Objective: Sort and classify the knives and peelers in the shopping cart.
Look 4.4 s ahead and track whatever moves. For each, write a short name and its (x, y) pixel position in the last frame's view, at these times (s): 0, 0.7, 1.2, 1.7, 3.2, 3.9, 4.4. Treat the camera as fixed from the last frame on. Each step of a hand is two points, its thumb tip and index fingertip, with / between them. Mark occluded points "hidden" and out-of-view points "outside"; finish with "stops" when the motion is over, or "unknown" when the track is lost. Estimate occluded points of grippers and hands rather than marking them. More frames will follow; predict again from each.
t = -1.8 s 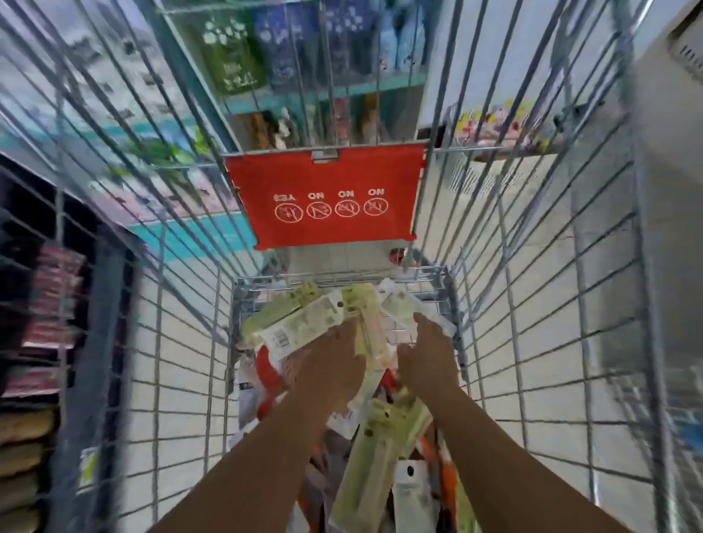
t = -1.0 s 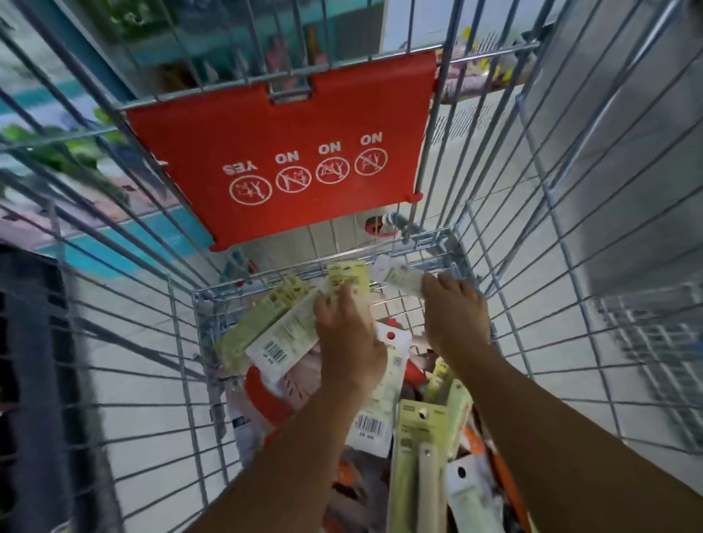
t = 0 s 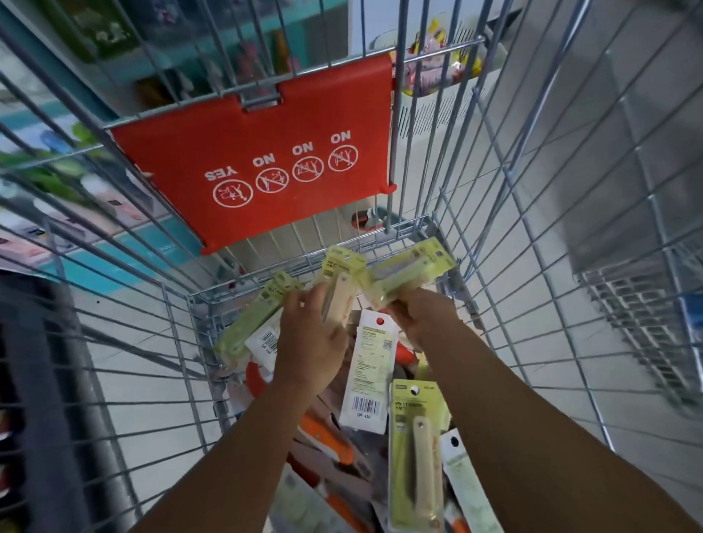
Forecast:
yellow-carded folding knife: (338, 291) (322, 299) (316, 298) (306, 291) (393, 279) hidden hidden
yellow-carded folding knife: (406, 270) (390, 258) (390, 258) (390, 258) (390, 258) hidden hidden
yellow-carded knife with white barcode back: (370, 371) (370, 371) (370, 371) (370, 371) (375, 362) (355, 283) (387, 256)
yellow-carded folding knife: (442, 355) (442, 355) (442, 355) (442, 355) (436, 354) (411, 296) (417, 270)
left hand: (335, 321)/(325, 275) (314, 332)/(302, 294) (312, 328)/(300, 290) (302, 319)/(288, 286) (386, 381)/(352, 344) (321, 305)/(327, 290) (365, 301)/(398, 260)
right hand: (393, 295)/(396, 287) (370, 297)/(358, 295) (357, 310)/(366, 285) (329, 306)/(326, 266) (423, 360)/(445, 336) (424, 276)/(425, 278) (417, 292)/(410, 274)

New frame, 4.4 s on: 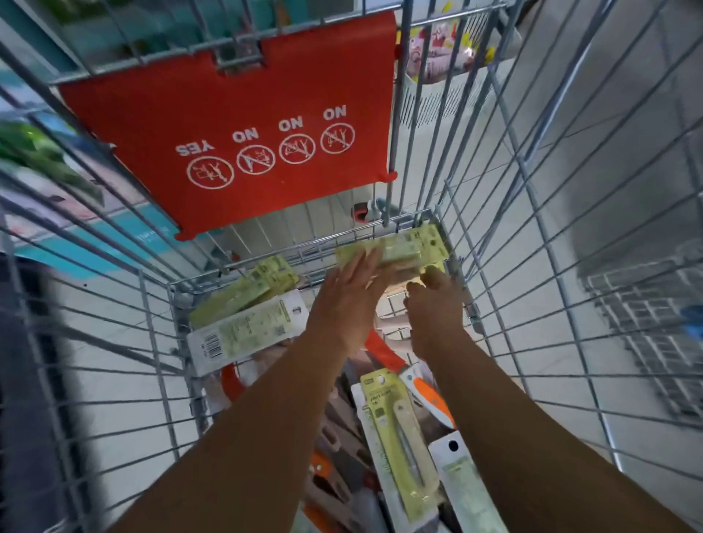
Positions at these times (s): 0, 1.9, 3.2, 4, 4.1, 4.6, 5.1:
yellow-carded folding knife: (243, 292) (267, 301) hidden hidden hidden hidden hidden
yellow-carded folding knife: (402, 442) (402, 442) (402, 442) (371, 481) (371, 471) (411, 333) (406, 281)
yellow-carded knife with white barcode back: (380, 462) (380, 462) (380, 462) (351, 431) (352, 425) (380, 288) (395, 336)
left hand: (359, 298)/(396, 256) (252, 323)/(236, 292) (378, 349)/(360, 303) (350, 455)/(356, 450) (346, 445)/(347, 434) (344, 325)/(354, 287) (385, 277)/(383, 279)
right hand: (415, 291)/(408, 271) (400, 297)/(415, 285) (401, 355)/(400, 314) (379, 455)/(383, 440) (373, 451)/(389, 432) (399, 342)/(399, 348) (406, 296)/(407, 296)

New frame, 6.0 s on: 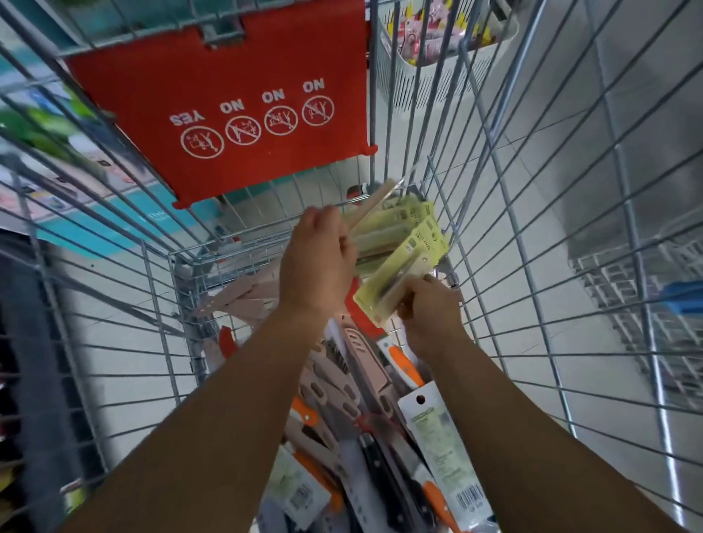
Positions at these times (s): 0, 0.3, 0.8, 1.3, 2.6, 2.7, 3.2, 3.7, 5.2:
yellow-carded folding knife: (401, 273) (403, 252) (391, 262) stops
yellow-carded knife with white barcode back: (370, 206) (389, 229) stops
curved orange knife with red sheath: (384, 346) (384, 346) (384, 346) hidden hidden hidden hidden (368, 332) (356, 316)
bunch of pink sheathed knives: hidden hidden hidden hidden (300, 355) (300, 355) (300, 355) (300, 355) (295, 331)
left hand: (341, 231)/(340, 234) (360, 251)/(369, 224) (365, 273)/(371, 227) (278, 323)/(274, 292) (236, 310)/(237, 269) (241, 315)/(237, 271) (263, 332)/(267, 294) (250, 335)/(255, 306) (266, 340)/(246, 325)
right hand: (402, 296)/(402, 285) (397, 266)/(404, 259) (399, 273)/(418, 230) (331, 323)/(327, 286) (295, 285)/(296, 284) (292, 286)/(290, 285) (303, 299)/(292, 288) (321, 349)/(336, 311) (340, 340)/(333, 328)

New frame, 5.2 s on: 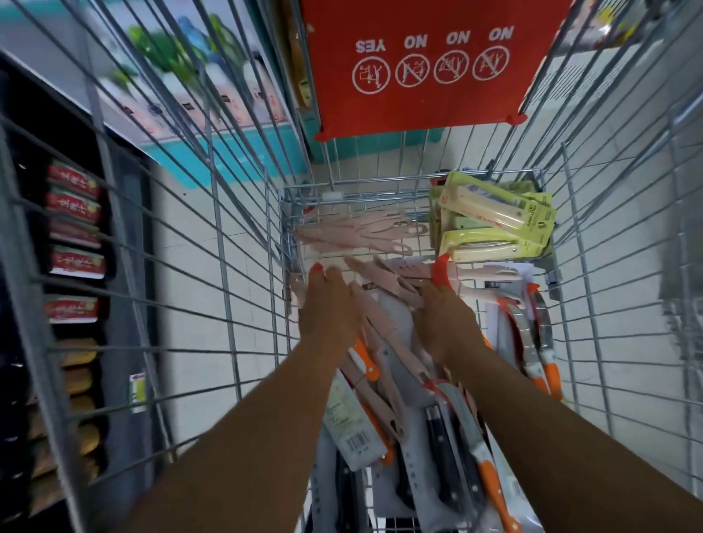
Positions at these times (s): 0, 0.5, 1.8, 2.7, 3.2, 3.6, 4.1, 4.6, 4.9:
curved orange knife with red sheath: (448, 286) (461, 319) (461, 319) (423, 332) (426, 366) stops
bunch of pink sheathed knives: (384, 286) (376, 310) (337, 231) (350, 228) stops
pink sheathed knife: hidden hidden (396, 342) (363, 313) (369, 308) (358, 292) (345, 258) (326, 244) (332, 245)
pink sheathed knives: (478, 274) (478, 274) (478, 274) (478, 274) (439, 287) (430, 295) (367, 233) (348, 223) (353, 224)
left hand: (354, 288)/(337, 271) (370, 342)/(349, 333) (341, 258)/(339, 254) (378, 350)/(357, 323) (364, 332)/(369, 331) (357, 316)/(371, 321) (362, 277)/(372, 281) (352, 261)/(348, 250) (350, 308)/(324, 280)
right hand: (424, 306)/(418, 294) (415, 339)/(410, 325) (390, 239)/(366, 215) (438, 349)/(428, 314) (482, 312)/(474, 267) (478, 299)/(461, 278) (417, 242)/(399, 231) (384, 238)/(364, 210) (373, 258)/(362, 227)

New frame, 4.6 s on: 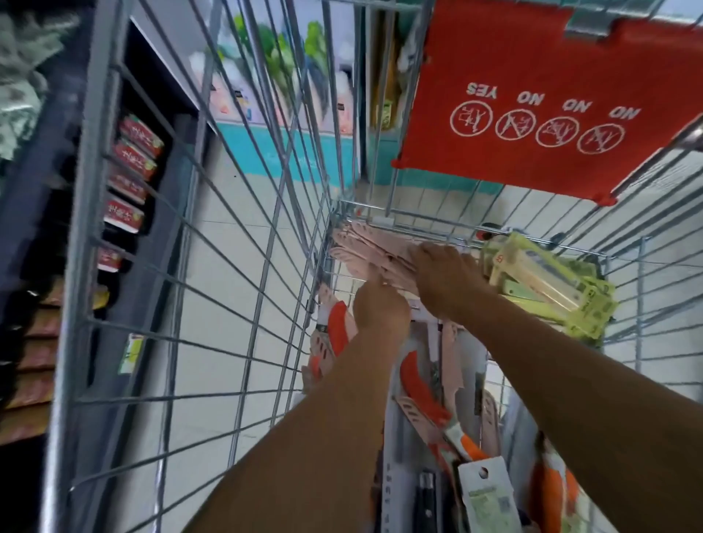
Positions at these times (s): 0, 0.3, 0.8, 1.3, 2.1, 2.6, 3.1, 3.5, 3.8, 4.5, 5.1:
pink sheathed knife: (451, 363) (451, 363) (451, 363) (447, 364) (435, 355) (405, 270) (383, 244) hidden hidden hidden hidden
pink sheathed knife: hidden hidden (341, 325) (341, 325) (346, 334) (377, 317) (367, 268) (367, 268) (367, 268) hidden hidden
pink sheathed knife: hidden hidden hidden hidden hidden hidden hidden (335, 310) (350, 311) (373, 323) (379, 320)
left hand: (386, 292)/(383, 279) (372, 341)/(353, 304) (385, 437)/(399, 377) (346, 403)/(332, 377) (344, 353)/(352, 374) (369, 311)/(367, 314) (359, 304)/(354, 286) (363, 346)/(320, 295) (357, 339)/(345, 319) (379, 362)/(374, 379) (380, 344)/(376, 363)
right hand: (424, 278)/(411, 245) (410, 297)/(406, 262) (398, 430)/(396, 381) (444, 406)/(449, 378) (430, 397)/(442, 381) (424, 290)/(418, 296) (408, 278)/(397, 253) (417, 327)/(410, 299) (443, 409)/(433, 373) (480, 437)/(478, 416) (475, 413)/(488, 438)

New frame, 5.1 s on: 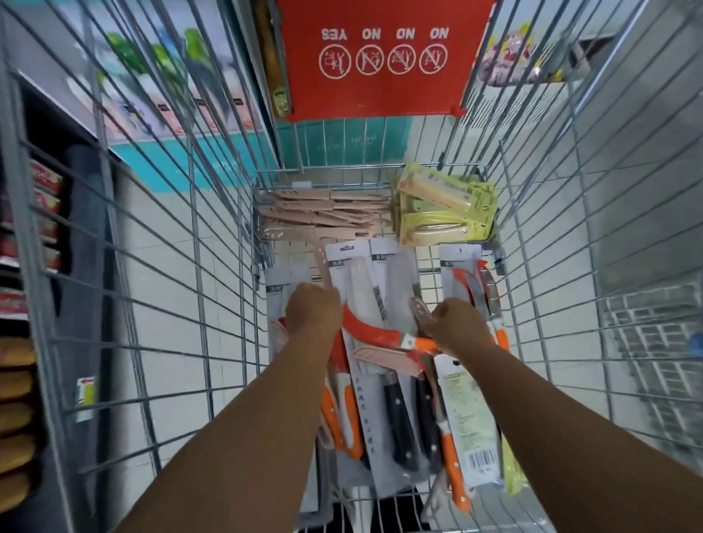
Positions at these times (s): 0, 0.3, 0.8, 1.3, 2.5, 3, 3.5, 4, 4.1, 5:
yellow-carded knife with white barcode back: (469, 420) (469, 420) (469, 420) (469, 420) (469, 420) (469, 420) (469, 420) (469, 420) (471, 377) (442, 382)
yellow-carded knife with white barcode back: hidden hidden hidden hidden hidden (284, 427) hidden hidden hidden (401, 386)
pink sheathed knife: (323, 270) (324, 269) (325, 263) (299, 259) (302, 230) hidden hidden hidden hidden hidden
pink sheathed knife: (423, 313) (396, 287) (377, 292) (367, 278) (317, 209) hidden hidden hidden hidden hidden
left hand: (327, 284)/(328, 302) (335, 289)/(332, 292) (333, 291)/(340, 290) (304, 261)/(313, 279) (325, 295)/(305, 260) (347, 345)/(313, 308) (331, 428)/(294, 370) (306, 401)/(302, 377) (313, 400)/(316, 367) (387, 346)/(389, 339)
right hand: (420, 316)/(434, 329) (396, 278)/(398, 276) (392, 290)/(382, 290) (379, 278)/(372, 277) (355, 226)/(330, 198) (362, 313)/(358, 276) (366, 406)/(354, 354) (398, 400)/(395, 348) (427, 396)/(443, 345) (434, 347)/(437, 338)

